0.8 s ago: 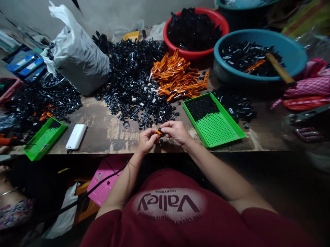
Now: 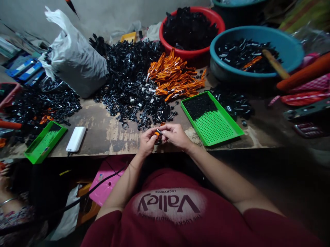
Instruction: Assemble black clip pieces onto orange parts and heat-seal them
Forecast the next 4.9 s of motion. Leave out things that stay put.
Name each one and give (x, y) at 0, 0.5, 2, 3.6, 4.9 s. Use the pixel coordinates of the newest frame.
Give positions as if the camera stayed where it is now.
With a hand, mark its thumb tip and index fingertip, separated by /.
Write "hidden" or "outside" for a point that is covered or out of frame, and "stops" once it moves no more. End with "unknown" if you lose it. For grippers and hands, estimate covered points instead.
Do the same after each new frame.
orange and black plastic part: (157, 136) (162, 142) (183, 147) (189, 143) (189, 143)
orange electric screwdriver-style tool: (307, 73) (307, 73) hidden (304, 106) (235, 133)
left hand: (159, 135)/(159, 129) (163, 139)/(162, 139) (182, 143)/(177, 142) (186, 143)/(184, 140) (189, 139)/(185, 139)
right hand: (161, 132)/(156, 131) (166, 140)/(160, 137) unknown

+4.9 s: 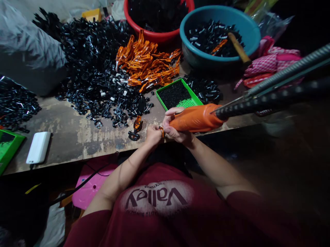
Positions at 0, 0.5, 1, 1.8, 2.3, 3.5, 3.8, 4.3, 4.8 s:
orange and black plastic part: (162, 134) (164, 135) (151, 124) (141, 150) hidden (89, 134) stops
orange and black plastic part: (137, 126) (137, 126) (137, 126) (137, 126) (137, 126) (136, 133) (137, 130) (133, 132) (131, 135)
orange electric screwdriver-style tool: (196, 119) (201, 110) (265, 45) stops
small black clip: hidden hidden hidden hidden hidden hidden (141, 117) (129, 128) (130, 131)
left hand: (166, 128)/(162, 129) (165, 131)/(162, 130) (151, 116)/(150, 109) (134, 153)/(138, 147) (102, 129)/(97, 125) (135, 126)/(138, 123) (137, 128)/(140, 127) (132, 135)/(132, 133) (131, 136)/(134, 128)
right hand: (161, 131)/(166, 116) (170, 129)/(167, 112) unknown

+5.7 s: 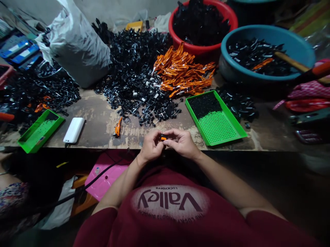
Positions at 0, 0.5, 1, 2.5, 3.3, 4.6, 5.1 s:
orange and black plastic part: (163, 139) (167, 138) (176, 149) (185, 147) (183, 147) (194, 138) (209, 110)
orange electric screwdriver-style tool: (321, 71) (321, 71) outside outside (247, 125) (277, 118) (286, 108)
left hand: (164, 142)/(165, 137) (173, 140)/(167, 140) (179, 140)/(173, 140) (185, 140)/(181, 140) (184, 139)/(182, 139) (197, 128)/(192, 128) (208, 104)/(202, 104)
right hand: (163, 141)/(162, 135) (165, 139)/(165, 134) outside (259, 111)/(261, 100) (204, 128)/(207, 116) (227, 119)/(232, 108) (249, 107)/(251, 104)

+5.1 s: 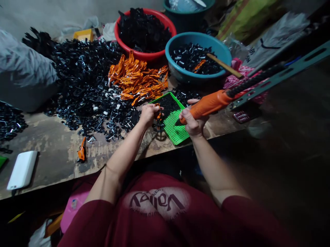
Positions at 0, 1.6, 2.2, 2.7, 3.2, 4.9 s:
orange and black plastic part: (159, 115) (154, 147) (146, 136) (53, 160) (58, 155) (58, 155)
orange electric screwdriver-style tool: (206, 106) (180, 122) (202, 110) (232, 69) stops
left hand: (162, 107)/(157, 108) (156, 139)/(153, 139) (146, 135)/(148, 133) (71, 144)/(67, 140) (101, 133)/(102, 129) (123, 109)/(123, 112)
right hand: (184, 109)/(188, 104) (158, 129)/(162, 118) (172, 120)/(174, 109) (159, 99)/(157, 96) (132, 96)/(130, 96) (205, 109)/(200, 103)

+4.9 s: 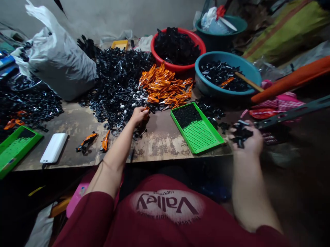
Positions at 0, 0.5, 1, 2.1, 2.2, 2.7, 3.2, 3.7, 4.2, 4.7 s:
orange and black plastic part: (146, 110) (146, 133) (141, 147) (148, 150) (150, 149) (152, 151) (158, 151) (158, 154) (159, 154) (156, 150)
handful of black clips: (241, 133) (155, 123) stops
small black clip: hidden hidden (162, 135) (151, 143) (151, 145) (152, 147) (157, 148) (159, 150) (160, 150) (158, 146)
left hand: (148, 112)/(147, 114) (149, 129)/(148, 130) (144, 139)/(144, 137) (149, 148)/(147, 148) (150, 149)/(149, 149) (153, 151)/(152, 147) (158, 152)/(160, 146) (162, 154)/(160, 152) (163, 155)/(160, 154) (158, 150)/(157, 148)
right hand: (232, 124)/(226, 118) (153, 122)/(150, 118) (162, 137)/(162, 137) (152, 144)/(153, 144) (152, 145)/(153, 144) (154, 148)/(154, 148) (162, 151)/(156, 150) (164, 151)/(158, 150) (164, 152)/(157, 152) (184, 147)/(187, 144)

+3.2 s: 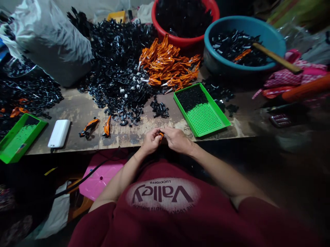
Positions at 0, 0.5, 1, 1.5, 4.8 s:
orange and black plastic part: (161, 135) (161, 138) (163, 138) (160, 133) (174, 130)
orange electric screwdriver-style tool: (308, 89) (308, 89) (308, 89) (308, 89) (221, 117)
left hand: (161, 136)/(163, 130) (165, 137)/(163, 136) (166, 138)/(163, 138) (161, 133)/(159, 132) (173, 128)/(171, 131)
right hand: (165, 134)/(159, 133) (167, 135)/(160, 134) (167, 135)/(160, 136) (188, 131)/(192, 127) (184, 123)/(185, 111)

